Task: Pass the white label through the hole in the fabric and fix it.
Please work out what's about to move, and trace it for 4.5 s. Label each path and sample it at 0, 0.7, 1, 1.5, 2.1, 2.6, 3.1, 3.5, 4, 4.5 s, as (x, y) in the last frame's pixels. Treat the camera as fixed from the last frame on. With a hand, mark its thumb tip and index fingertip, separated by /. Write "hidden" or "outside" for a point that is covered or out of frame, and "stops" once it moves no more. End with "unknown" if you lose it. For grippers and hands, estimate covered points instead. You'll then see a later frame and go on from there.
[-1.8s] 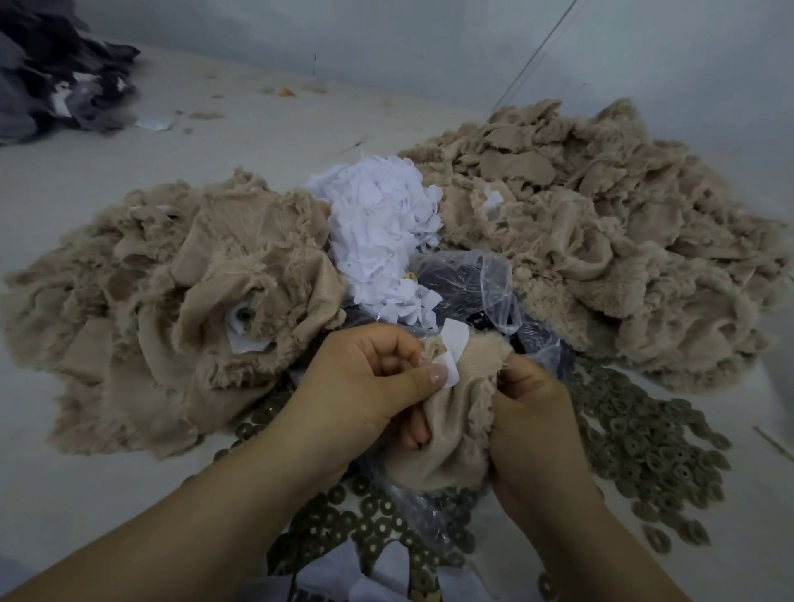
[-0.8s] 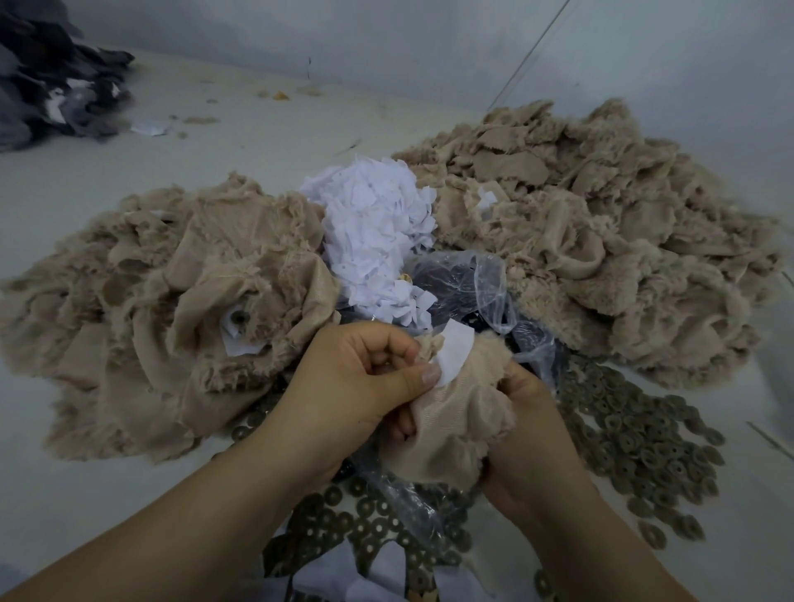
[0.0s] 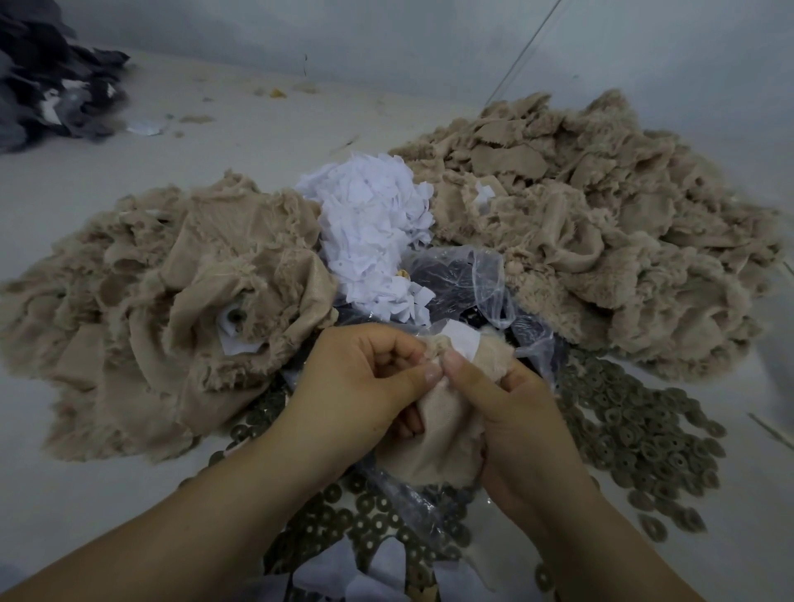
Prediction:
white fabric label: (457, 344) (458, 346) (457, 346) (459, 348) (457, 350) (448, 352) (445, 355) (449, 352) (444, 351) (439, 351)
left hand: (433, 365)/(429, 371) (428, 351)/(440, 353) (445, 369)/(448, 361) (444, 378)/(448, 366) (435, 366)/(446, 368) (441, 380)/(443, 368) (440, 373)/(449, 367) (416, 361)/(430, 357) (425, 364)/(432, 361) (428, 366)/(428, 375)
right hand: (444, 356)/(428, 361) (456, 351)/(429, 342) (451, 354)/(424, 353) (450, 355)/(420, 360) (443, 361)/(421, 364) (440, 363)/(416, 372) (432, 370)/(412, 373) (439, 352)/(403, 376) (444, 359)/(412, 363) (442, 363)/(413, 373)

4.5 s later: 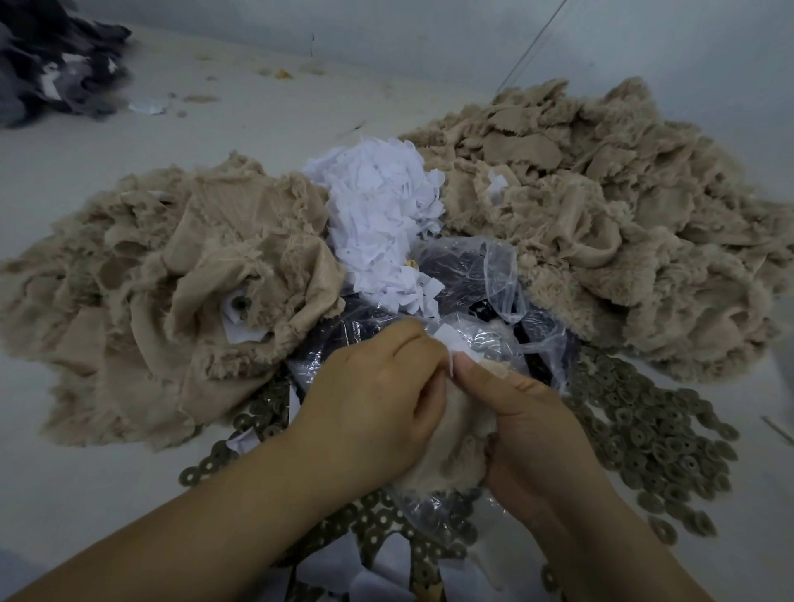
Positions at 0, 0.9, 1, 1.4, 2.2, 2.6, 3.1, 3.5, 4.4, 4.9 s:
beige furry fabric piece: (457, 422) (444, 424) (445, 426) (449, 432) (450, 429) (445, 424) (437, 431) (436, 423) (444, 416) (437, 418)
left hand: (440, 360)/(439, 369) (431, 357)/(445, 357) (435, 358)/(445, 361) (425, 366)/(438, 372) (439, 367)/(444, 355) (432, 369)/(434, 353) (439, 364)/(440, 364) (437, 366)/(435, 361) (441, 361)/(440, 358) (428, 350)/(430, 355)
right hand: (455, 358)/(423, 366) (447, 359)/(414, 357) (447, 361)/(415, 359) (447, 365)/(418, 361) (445, 359)/(415, 360) (452, 355)/(421, 352) (442, 372)/(425, 357) (444, 367)/(426, 344) (445, 351)/(477, 397) (435, 350)/(449, 384)

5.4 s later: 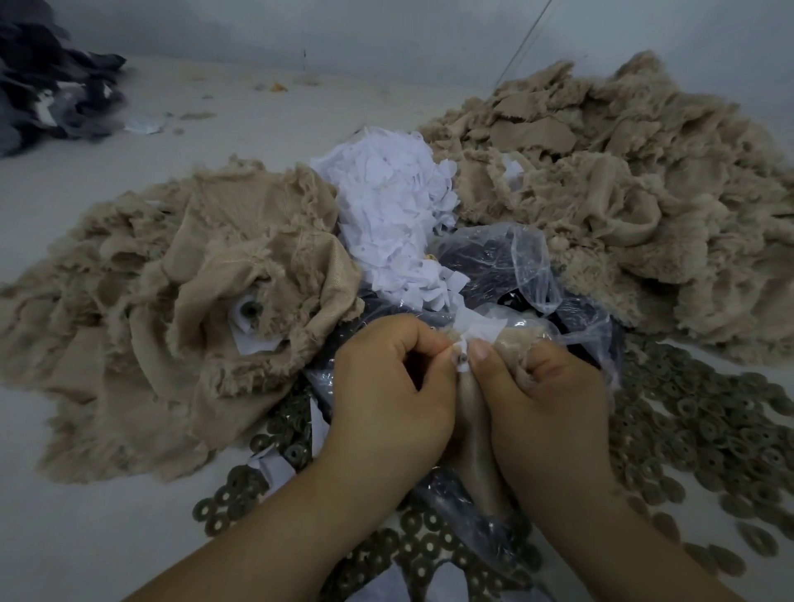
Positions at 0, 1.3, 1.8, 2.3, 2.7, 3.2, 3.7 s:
beige furry fabric piece: (476, 416) (533, 462) (531, 463) (528, 464) (530, 466) (513, 453) (498, 444)
white fabric label: (475, 331) (483, 363) (486, 366) (489, 369) (480, 356) (472, 359) hidden
left hand: (458, 344)/(459, 359) (459, 372)/(483, 370) unknown
right hand: (473, 337)/(505, 396) (564, 395)/(598, 413) unknown

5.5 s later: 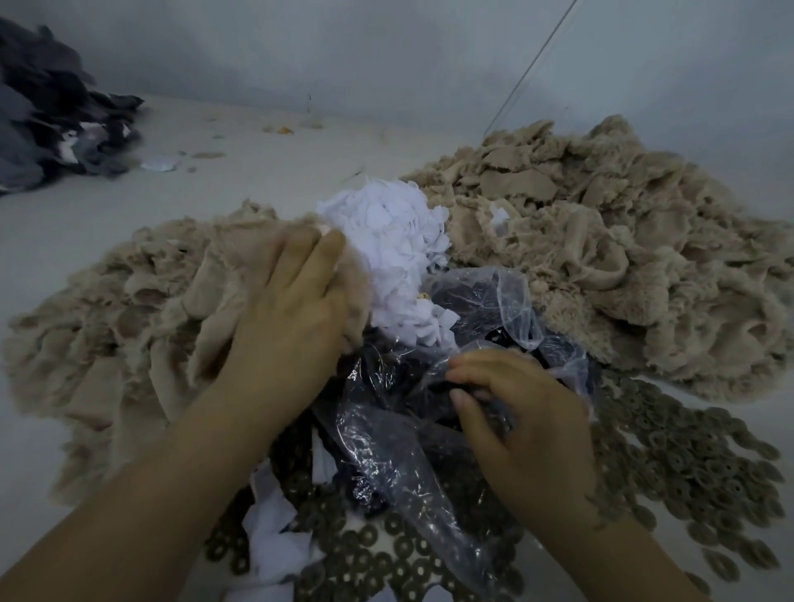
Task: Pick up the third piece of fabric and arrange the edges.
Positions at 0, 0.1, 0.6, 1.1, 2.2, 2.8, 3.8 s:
beige furry fabric piece: (325, 279) (309, 276) (295, 296) stops
white fabric label: (323, 231) (290, 264) (306, 277) stops
beige furry fabric piece: (593, 251) (593, 251) (593, 250) (609, 269) (468, 396) (424, 358) (440, 392)
clear plastic bag: (416, 453) (419, 441) (482, 456) stops
left hand: (345, 323)/(346, 291) (323, 335)/(316, 302) (359, 338)/(371, 343) (380, 352)/(389, 345) (424, 364)/(428, 271) (384, 286)/(398, 294) (417, 316)/(424, 339)
right hand: (458, 387)/(447, 373) (472, 370)/(463, 358) (568, 307)/(571, 268) (533, 296)/(541, 294) (462, 322)/(433, 354) (499, 275)/(421, 313) (464, 322)/(429, 332)

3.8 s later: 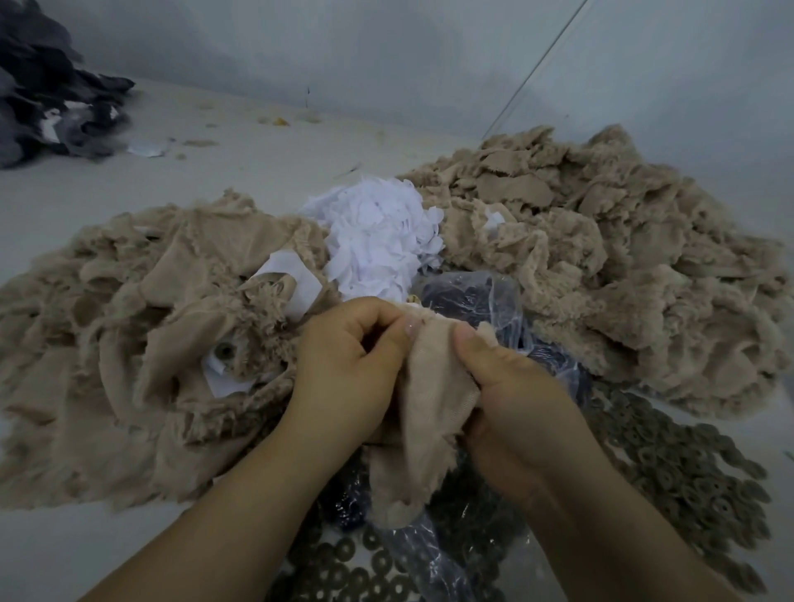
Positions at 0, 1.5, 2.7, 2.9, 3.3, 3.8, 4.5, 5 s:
beige furry fabric piece: (428, 400) (423, 396) (418, 403) (419, 403) (422, 399) (440, 400) stops
left hand: (407, 318)/(414, 343) (402, 316)/(407, 347) (417, 322)/(425, 352) (418, 325)/(420, 354) (418, 326)/(420, 352) (428, 339)/(428, 355) (434, 346)/(427, 364) (439, 347)/(426, 358)
right hand: (456, 327)/(419, 335) (536, 389)/(544, 396) (437, 374)/(433, 369) (436, 371)/(429, 359) (437, 369)/(429, 354) (434, 366)/(432, 344) (422, 371)/(435, 380) (446, 351)/(429, 353)

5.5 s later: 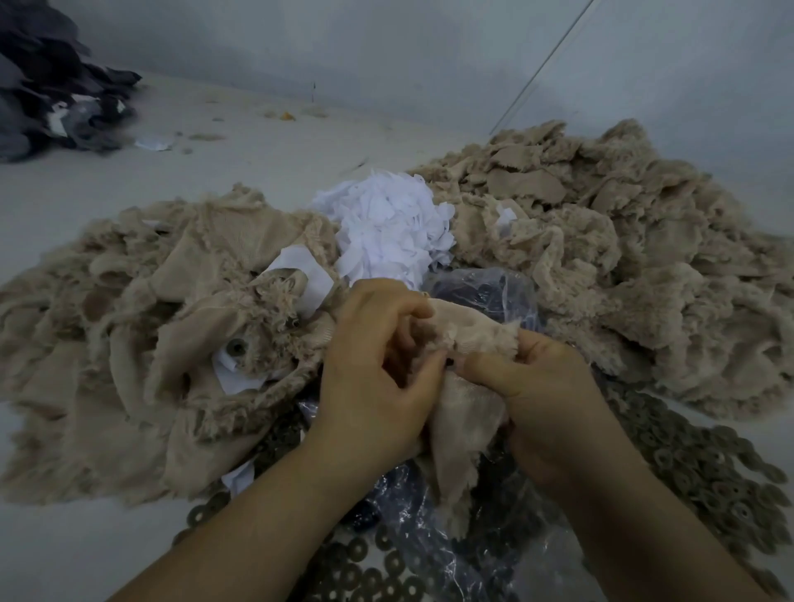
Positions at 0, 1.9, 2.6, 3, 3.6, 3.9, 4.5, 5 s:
beige furry fabric piece: (464, 397) (468, 400) (458, 415) (458, 413) (456, 415) (459, 417) (469, 427) (478, 381)
left hand: (436, 348)/(436, 327) (451, 375)/(471, 366) (462, 363)/(440, 357) (465, 363)/(438, 355) (453, 350)/(457, 322) (454, 350)/(454, 321) (451, 357)/(448, 337) (446, 342)/(443, 329)
right hand: (451, 362)/(450, 338) (627, 376)/(612, 383) (460, 342)/(451, 317) (464, 344)/(456, 317) (456, 346)/(458, 308) (460, 349)/(452, 308) (458, 347)/(454, 313) (501, 306)/(534, 376)

